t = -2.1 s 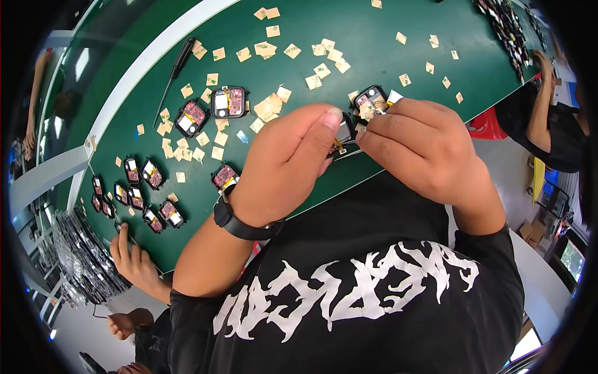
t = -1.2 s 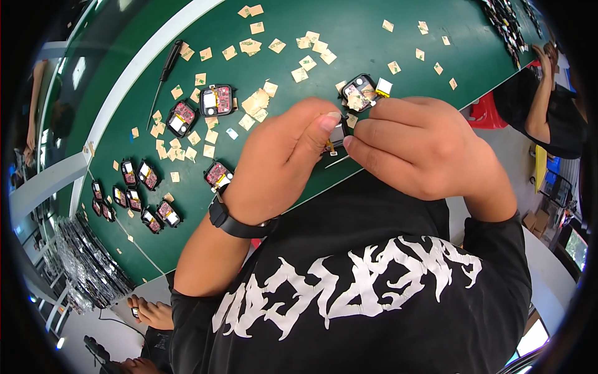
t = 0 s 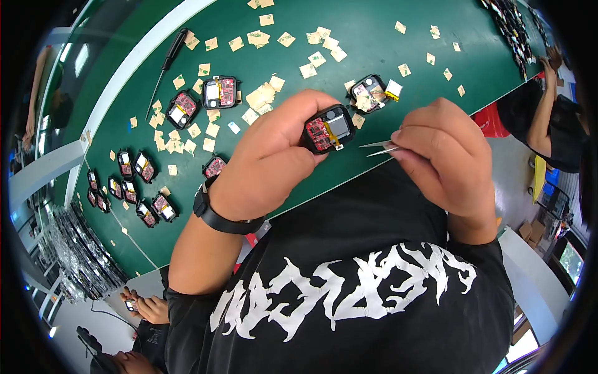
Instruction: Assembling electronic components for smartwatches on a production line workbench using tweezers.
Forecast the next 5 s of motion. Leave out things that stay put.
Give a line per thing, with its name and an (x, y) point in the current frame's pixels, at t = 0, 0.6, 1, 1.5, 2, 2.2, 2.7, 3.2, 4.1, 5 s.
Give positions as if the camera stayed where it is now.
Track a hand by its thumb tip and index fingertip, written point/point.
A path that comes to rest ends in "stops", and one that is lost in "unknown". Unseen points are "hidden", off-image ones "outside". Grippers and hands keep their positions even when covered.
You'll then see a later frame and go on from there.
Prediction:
metal tweezers: (389, 147) (360, 151) (356, 154) (355, 164) (352, 163) (353, 165) (347, 168) (389, 140) (357, 154) hidden
open black smartwatch case: (330, 129) (342, 132) (351, 135) (353, 143) (352, 143) (354, 146) (350, 144) (340, 128) (337, 132) (112, 190)
left hand: (309, 162)/(342, 113) (326, 146)/(347, 129) (336, 126)/(346, 135) (341, 131)/(348, 136) (345, 130)/(347, 135) (344, 133)/(349, 135) (343, 132)/(347, 139) (336, 143)/(343, 124) (316, 154)/(341, 122) (121, 188)/(112, 187)
right hand: (398, 149)/(405, 138) (389, 159)/(382, 138) (379, 158)/(374, 142) (379, 164)/(372, 150) (377, 167)/(370, 151) (379, 169)/(370, 153) (373, 166)/(369, 158) (404, 145)/(403, 131) (384, 161)/(379, 143) (382, 108)/(374, 62)

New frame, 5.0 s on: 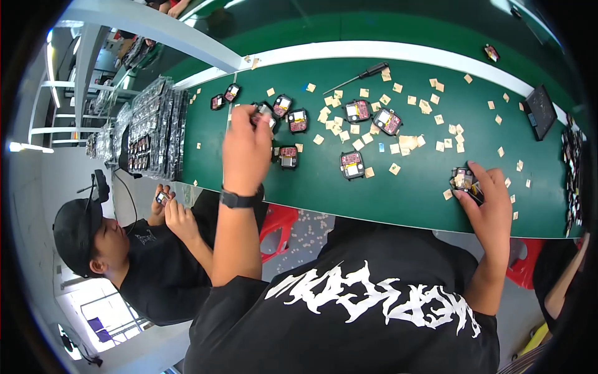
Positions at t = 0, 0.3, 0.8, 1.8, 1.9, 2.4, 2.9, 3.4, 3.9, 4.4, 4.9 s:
open black smartwatch case: (263, 113) (255, 82) (260, 85) stops
open black smartwatch case: (464, 180) (465, 188) (467, 197) (444, 204) (442, 199) (437, 167) (435, 173) (430, 170) (429, 169) (429, 160) (434, 168)
left hand: (267, 118)/(257, 111) (259, 79)/(248, 80) (152, 106)/(385, 61) (437, 203)/(453, 180) (432, 200)/(449, 179) (428, 171)/(442, 157) (425, 180)/(438, 163) (426, 179)/(437, 163) (424, 178)/(434, 164) (424, 170)/(434, 154) (428, 187)/(440, 163)
right hand: (462, 196)/(474, 164) (459, 200)/(473, 177) (458, 205)/(475, 185) (436, 220)/(457, 190) (438, 215)/(456, 186) (455, 198)/(457, 198) (442, 195)/(444, 202) (436, 192)/(440, 201) (434, 194)/(440, 201) (436, 183)/(438, 180) (448, 182)/(451, 176)

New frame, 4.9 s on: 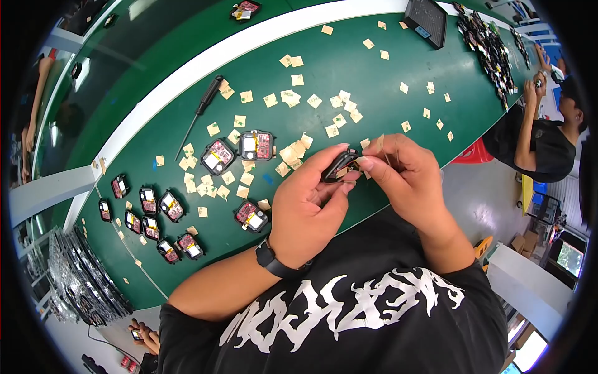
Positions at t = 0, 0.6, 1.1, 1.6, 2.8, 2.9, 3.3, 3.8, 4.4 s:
metal tweezers: (389, 159) (397, 170) (409, 166) (391, 186) (401, 124) (402, 121) (318, 70) (180, 30) (179, 31)
open black smartwatch case: (340, 165) (342, 168) (343, 173) (342, 173) (341, 172) (346, 177) (252, 228) (153, 264) (122, 272)
open black smartwatch case: (246, 10) (246, 10) (246, 10) (246, 10) (246, 10) (246, 10) (246, 10) (167, 46) (163, 47)
tan adhesive backing square: (376, 145) (386, 151) (404, 142) (380, 178) (400, 116) (403, 114) hidden hidden hidden
left hand: (346, 183)/(343, 148) (345, 181)/(347, 150) (345, 180)/(348, 156) (344, 182)/(348, 156) (343, 179)/(345, 151) (347, 185)/(350, 156) (265, 230)/(261, 201) (150, 263)/(144, 259) (148, 245)/(126, 222)
right hand: (364, 164)/(363, 154) (369, 179)/(368, 157) (366, 177)/(366, 169) (364, 179)/(363, 171) (393, 140)/(392, 148) (393, 137)/(393, 145) (294, 84)/(308, 82) (188, 47)/(169, 35) (181, 56)/(172, 43)

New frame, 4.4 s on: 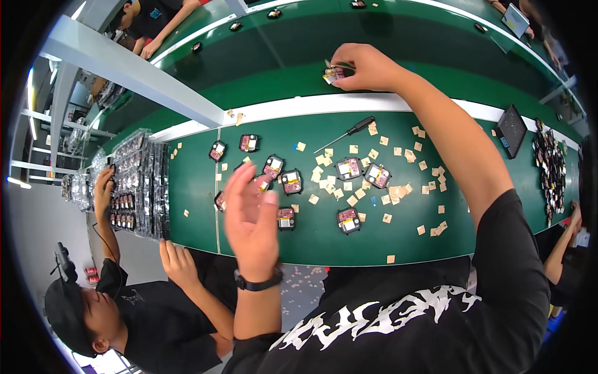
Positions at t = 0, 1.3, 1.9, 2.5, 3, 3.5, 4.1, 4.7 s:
metal tweezers: (344, 66) (450, 215) hidden hidden hidden (518, 222) (473, 238) (456, 233)
open black smartwatch case: (334, 73) (413, 207) hidden hidden hidden hidden hidden hidden
open black smartwatch case: hidden hidden hidden hidden hidden (520, 205) (443, 217) (445, 223)
left hand: (263, 196)/(252, 171) (422, 217)/(425, 187) unknown
right hand: (339, 85)/(335, 71) (440, 221)/(444, 208) (535, 195)/(542, 188) (533, 196)/(539, 192) (542, 191)/(546, 186) (517, 217)/(525, 206) (469, 244)/(471, 231) (449, 240)/(451, 241)

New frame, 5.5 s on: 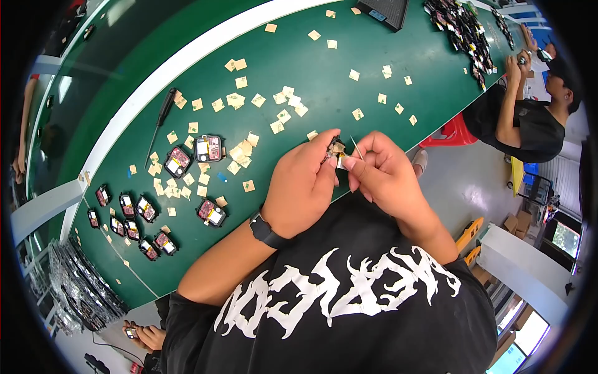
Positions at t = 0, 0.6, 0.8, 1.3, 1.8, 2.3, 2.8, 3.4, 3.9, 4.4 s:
metal tweezers: (360, 152) (370, 157) (372, 158) (380, 162) (376, 166) (373, 135) (373, 138) (374, 138) (379, 142) (379, 146)
tan adhesive backing square: (338, 148) (356, 152) (361, 153) (375, 156) (372, 138) (368, 120) (365, 125) (367, 127) (375, 131) (377, 134)
left hand: (328, 160)/(336, 133) (331, 162)/(339, 135) (329, 160)/(340, 135) (330, 159)/(343, 138) (332, 162)/(345, 132) (337, 169)/(350, 138) (337, 160)/(339, 130) (332, 160)/(339, 133) (327, 165)/(340, 129) (323, 169)/(339, 129)
right hand: (348, 160)/(355, 162) (348, 178)/(354, 156) (354, 174)/(360, 156) (360, 170)/(357, 160) (350, 165)/(350, 156) (344, 152)/(356, 147) (349, 149)/(348, 148) (347, 150)/(350, 151) (348, 150)/(354, 151) (349, 153)/(355, 152)

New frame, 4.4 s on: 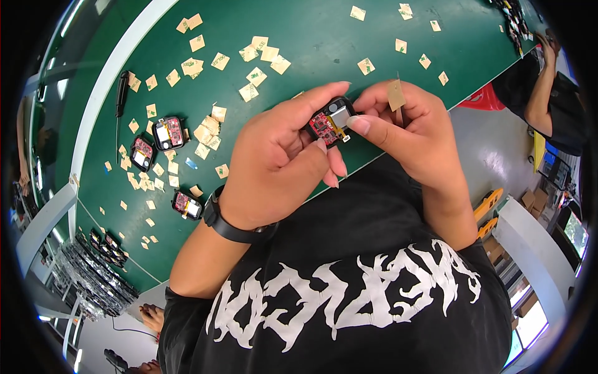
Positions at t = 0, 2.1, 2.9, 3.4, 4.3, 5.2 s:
metal tweezers: (399, 112) (396, 141) (395, 152) (401, 150) (407, 163) (404, 165)
open black smartwatch case: (332, 121) (333, 133) (335, 136) (335, 132) (337, 140) (338, 145)
left hand: (318, 144)/(341, 87) (331, 153)/(350, 103) (327, 138)/(336, 103) (329, 139)/(337, 107) (316, 135)/(338, 113) (316, 137)/(335, 118)
right hand: (355, 121)/(364, 120) (362, 139)/(352, 138) (363, 146)/(360, 146) (359, 143)/(358, 150) (362, 152)/(365, 153) (361, 159)/(368, 158)

